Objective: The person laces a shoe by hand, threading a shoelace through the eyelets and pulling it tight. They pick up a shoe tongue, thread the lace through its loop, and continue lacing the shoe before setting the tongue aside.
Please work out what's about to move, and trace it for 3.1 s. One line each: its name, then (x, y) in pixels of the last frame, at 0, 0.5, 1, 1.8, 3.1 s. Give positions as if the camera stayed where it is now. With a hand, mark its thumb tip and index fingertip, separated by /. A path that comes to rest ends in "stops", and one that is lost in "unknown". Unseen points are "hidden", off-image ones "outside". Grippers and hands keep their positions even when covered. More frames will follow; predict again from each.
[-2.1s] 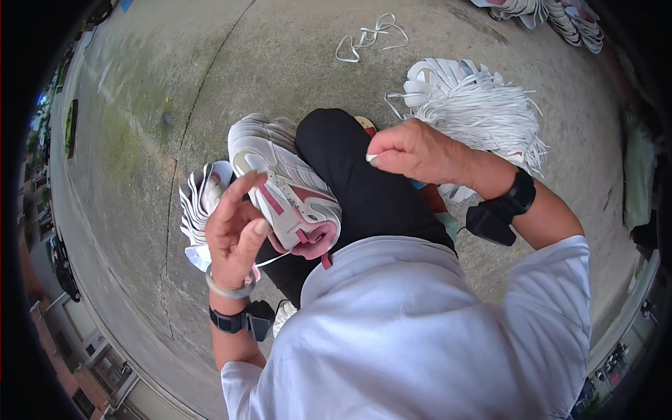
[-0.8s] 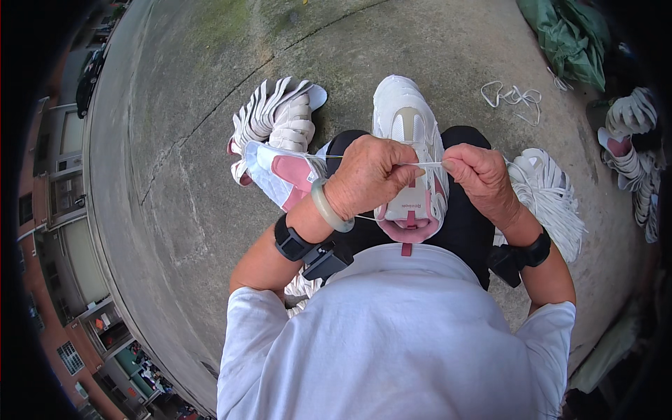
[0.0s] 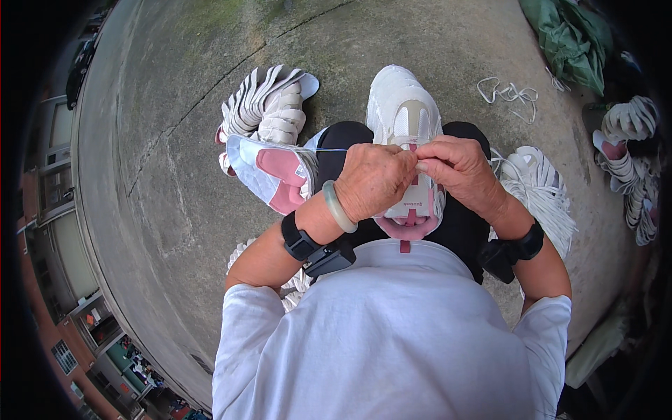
flat white shoelace: (416, 154) (420, 147) (414, 144) (416, 148) (377, 146)
left hand: (411, 173)/(409, 165) (400, 153)/(394, 144) (405, 161)/(392, 145) (404, 158)/(407, 145) (297, 179)/(292, 173)
right hand: (425, 166)/(417, 156) (437, 153)/(440, 152) (430, 150)/(437, 149) (422, 149)/(421, 143) (410, 186)/(430, 154)

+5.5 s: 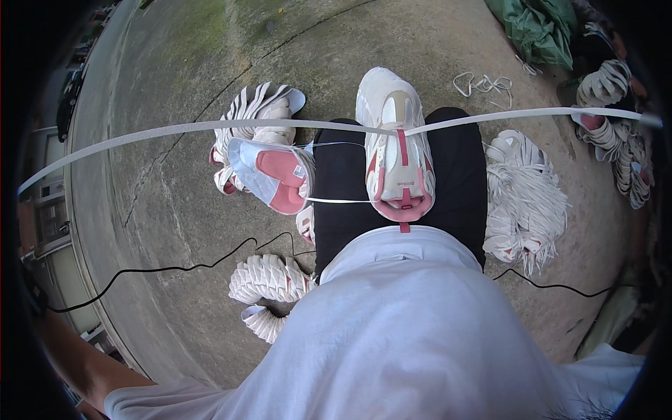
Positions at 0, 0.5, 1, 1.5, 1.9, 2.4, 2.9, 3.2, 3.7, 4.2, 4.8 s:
white and pink shoe upper: (396, 149) (396, 149) (396, 149) (387, 147) (383, 151) (379, 152) (381, 155) (386, 155) (394, 149) stops
flat white shoelace: (399, 132) (392, 133) (393, 135) (414, 135) (411, 133) (408, 129) (406, 129) (390, 136) (381, 139) (382, 124) (380, 117)
left hand: (49, 157)/(53, 152) (51, 153)/(56, 151) (60, 167)/(62, 172) (397, 171)/(396, 165) (395, 172)/(404, 160) (389, 169)/(398, 156) (389, 168)/(398, 156) (304, 117)/(304, 116) (357, 146)/(364, 147) (379, 130)/(381, 137) (386, 145)/(373, 131)

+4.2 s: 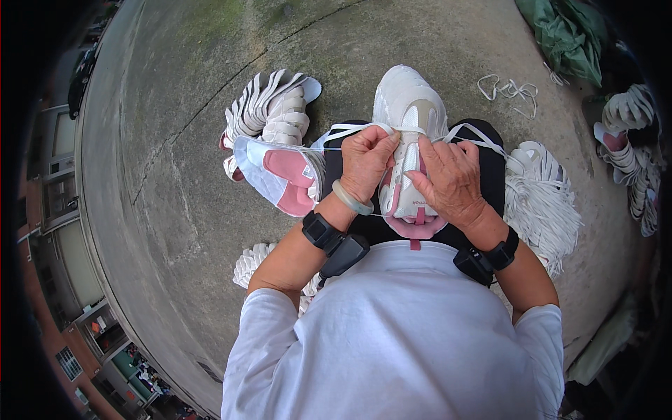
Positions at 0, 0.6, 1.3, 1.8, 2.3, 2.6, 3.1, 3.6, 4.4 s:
flat white shoelace: (401, 130) (399, 123) (402, 126) (407, 130) (411, 130) (410, 128) (429, 139) (422, 143) (424, 161)
left hand: (397, 137)/(398, 144) (404, 154)/(391, 138) (388, 163)/(386, 143) (390, 160)/(391, 152) (397, 151)/(399, 146) (402, 151)/(402, 138) (401, 151)/(406, 138) (399, 145)/(397, 139) (400, 159)/(402, 143)
right hand: (412, 178)/(422, 139) (420, 167)/(426, 133) (408, 161)/(418, 133) (407, 157)/(419, 136) (410, 154)/(408, 146) (408, 158)/(412, 157) (558, 271)/(557, 277) (445, 181)/(453, 162) (505, 247)/(499, 234)

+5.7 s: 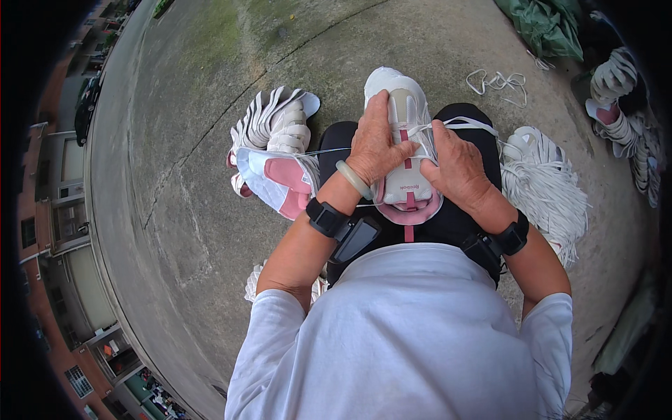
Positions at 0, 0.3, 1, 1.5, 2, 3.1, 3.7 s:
flat white shoelace: (425, 132) (428, 132) (427, 137) (426, 127) (422, 124) (395, 133) (397, 131)
left hand: (415, 145)/(386, 94) (419, 140)/(394, 88) (410, 139)/(411, 100) (412, 126)/(409, 120) (411, 145)/(410, 137) (108, 239)/(111, 221) (110, 250)/(117, 255)
right hand: (426, 162)/(437, 129) (428, 148)/(436, 133) (439, 150)/(433, 141) (430, 126)/(424, 124) (430, 132)/(424, 106) (424, 116)/(421, 108) (453, 77)/(440, 76)

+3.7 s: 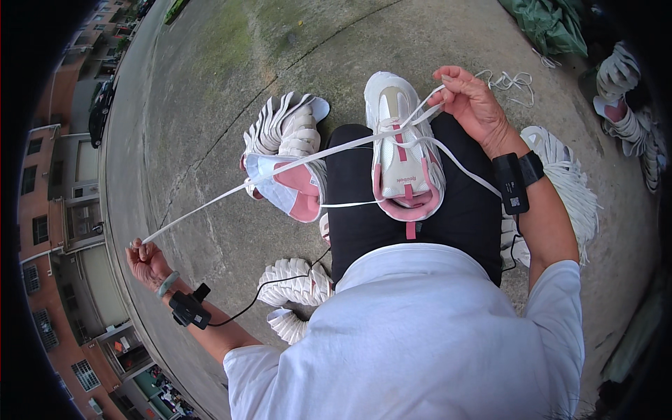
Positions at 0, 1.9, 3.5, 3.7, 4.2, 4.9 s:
white and pink shoe upper: (404, 149) (404, 149) (404, 149) (404, 149) (396, 146) (388, 153)
flat white shoelace: (394, 132) (396, 137) (447, 194) (459, 237) (408, 224) (411, 215)
left hand: (125, 245)/(132, 250) (315, 116)/(320, 108) (426, 209)/(422, 215) (447, 251)/(429, 248) (443, 354)/(445, 343) (426, 344)/(431, 333)

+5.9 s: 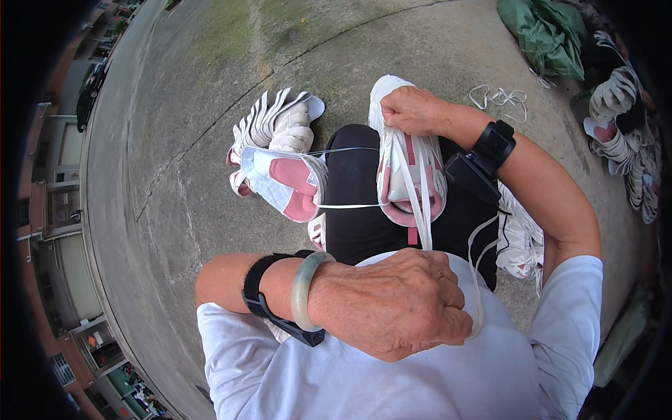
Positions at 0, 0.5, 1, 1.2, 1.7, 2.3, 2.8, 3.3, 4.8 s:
flat white shoelace: (422, 218) (427, 218) (420, 219) (418, 215) (412, 214) (439, 237) (444, 217) (418, 149) (408, 144)
left hand: (442, 339)/(445, 329) (457, 333)/(462, 319) (448, 324)/(451, 314) (449, 309)/(450, 299) (444, 305)/(450, 296) (476, 379)/(482, 367) (490, 355)/(503, 339) (265, 217)/(287, 229) (347, 175)/(346, 170)
right hand: (389, 123)/(397, 120) (424, 124)/(429, 125) (421, 134)/(420, 130) (417, 118)/(422, 121) (415, 110)/(432, 123) (390, 107)/(413, 111) (436, 173)/(436, 167) (506, 200)/(508, 200) (483, 168)/(481, 157)

